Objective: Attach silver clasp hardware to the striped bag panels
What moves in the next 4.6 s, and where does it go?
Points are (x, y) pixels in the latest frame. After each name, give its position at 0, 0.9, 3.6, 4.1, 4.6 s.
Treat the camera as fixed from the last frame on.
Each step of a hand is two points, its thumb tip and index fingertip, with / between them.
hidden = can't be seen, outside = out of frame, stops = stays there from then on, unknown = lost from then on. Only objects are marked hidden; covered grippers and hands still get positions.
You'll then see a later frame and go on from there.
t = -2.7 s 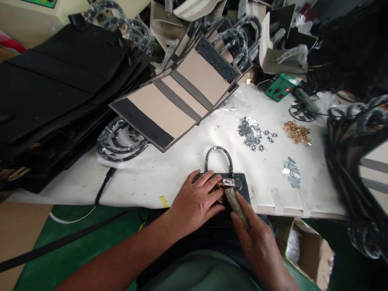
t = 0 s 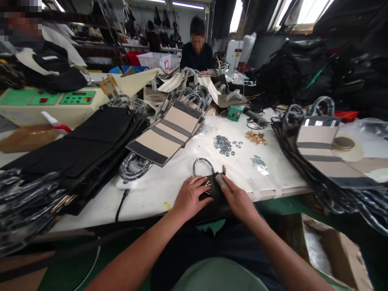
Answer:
black and beige striped bag panel with handles: (212, 207) (203, 193) hidden (329, 157) (329, 157)
black and beige striped bag panel with handles: (169, 133) (169, 133) (175, 131) (237, 170) (255, 242)
hand tool with wrapped grey handle: (223, 185) (234, 166) (234, 173) stops
left hand: (211, 199)/(212, 188) (192, 171)/(191, 167) (163, 170)/(170, 179) (181, 208)/(183, 178) unknown
right hand: (223, 185)/(220, 177) (241, 169)/(240, 159) (203, 101)/(206, 102) (335, 154)/(312, 136) outside/(341, 184)

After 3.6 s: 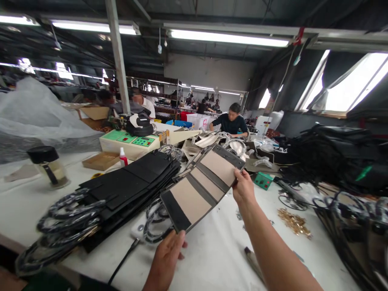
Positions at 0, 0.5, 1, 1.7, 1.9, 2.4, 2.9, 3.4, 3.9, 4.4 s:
black and beige striped bag panel with handles: (203, 186) (280, 287) hidden outside outside outside outside outside outside outside
left hand: (185, 234)/(187, 246) outside/(212, 268) unknown
right hand: (235, 169)/(238, 169) outside unknown

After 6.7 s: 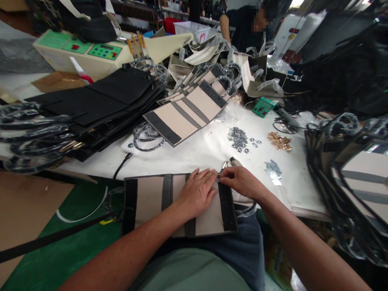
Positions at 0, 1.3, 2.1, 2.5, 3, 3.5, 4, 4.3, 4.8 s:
black and beige striped bag panel with handles: (179, 205) (176, 200) (183, 184) (178, 187) (178, 205) stops
hand tool with wrapped grey handle: (237, 164) (237, 164) (237, 164) (237, 164) (237, 164) (237, 164) (237, 164) (237, 164) (246, 165)
square silver clasp backing plate: hidden hidden hidden (258, 141) (230, 195) (226, 196) stops
left hand: (215, 190)/(219, 174) (215, 180)/(219, 179) (215, 178)/(217, 180) (213, 179)/(218, 179) (219, 178)/(220, 179) stops
right hand: (222, 180)/(222, 183) (223, 179)/(222, 181) (262, 142)/(258, 138) (260, 141)/(259, 142) (231, 194)/(229, 191) (226, 194)/(224, 192) (225, 193)/(225, 190) (237, 194)/(235, 188) (244, 162)/(244, 156)

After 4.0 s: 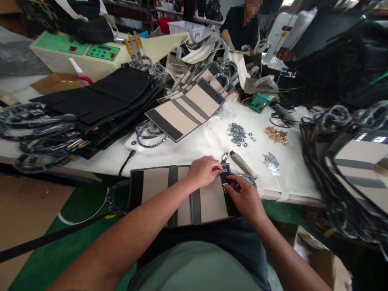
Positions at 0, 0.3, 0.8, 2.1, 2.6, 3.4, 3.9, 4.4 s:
hand tool with wrapped grey handle: (243, 165) (243, 165) (245, 157) (244, 157) (237, 158) (236, 158) (223, 161) (234, 155)
left hand: (220, 171)/(221, 172) (220, 171)/(221, 172) (219, 169)/(221, 171) (219, 170)/(221, 170) (219, 169)/(220, 170) (219, 171)/(214, 170) (219, 171)/(212, 168) (217, 170)/(216, 170)
right hand: (226, 184)/(226, 182) (237, 183)/(235, 178) (243, 154)/(243, 149) (250, 146)/(248, 156) (237, 149)/(239, 159) (233, 148)/(235, 159) (211, 159)/(217, 167) (229, 148)/(232, 156)

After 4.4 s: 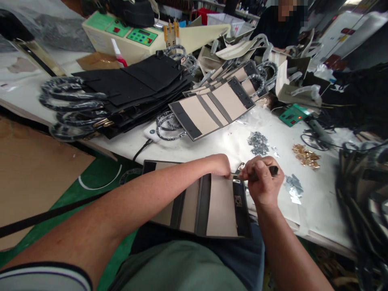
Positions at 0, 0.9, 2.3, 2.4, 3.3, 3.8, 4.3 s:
hand tool with wrapped grey handle: (258, 172) (252, 174) (256, 172) (256, 172) (256, 174) (286, 172) (272, 271)

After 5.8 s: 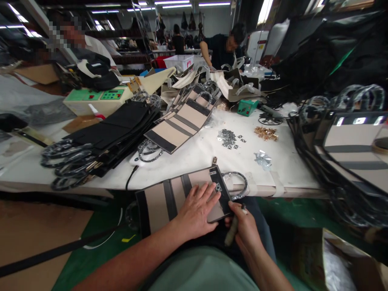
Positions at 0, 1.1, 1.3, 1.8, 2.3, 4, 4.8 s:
hand tool with wrapped grey handle: (234, 227) (234, 226) (234, 226) (234, 226) (234, 227) (221, 180) (217, 179)
right hand: (230, 202)/(231, 207) (230, 202)/(231, 207) (230, 202)/(231, 207) (230, 202)/(231, 207) (230, 203)/(231, 208) (218, 170)/(223, 180) (213, 169)/(218, 181)

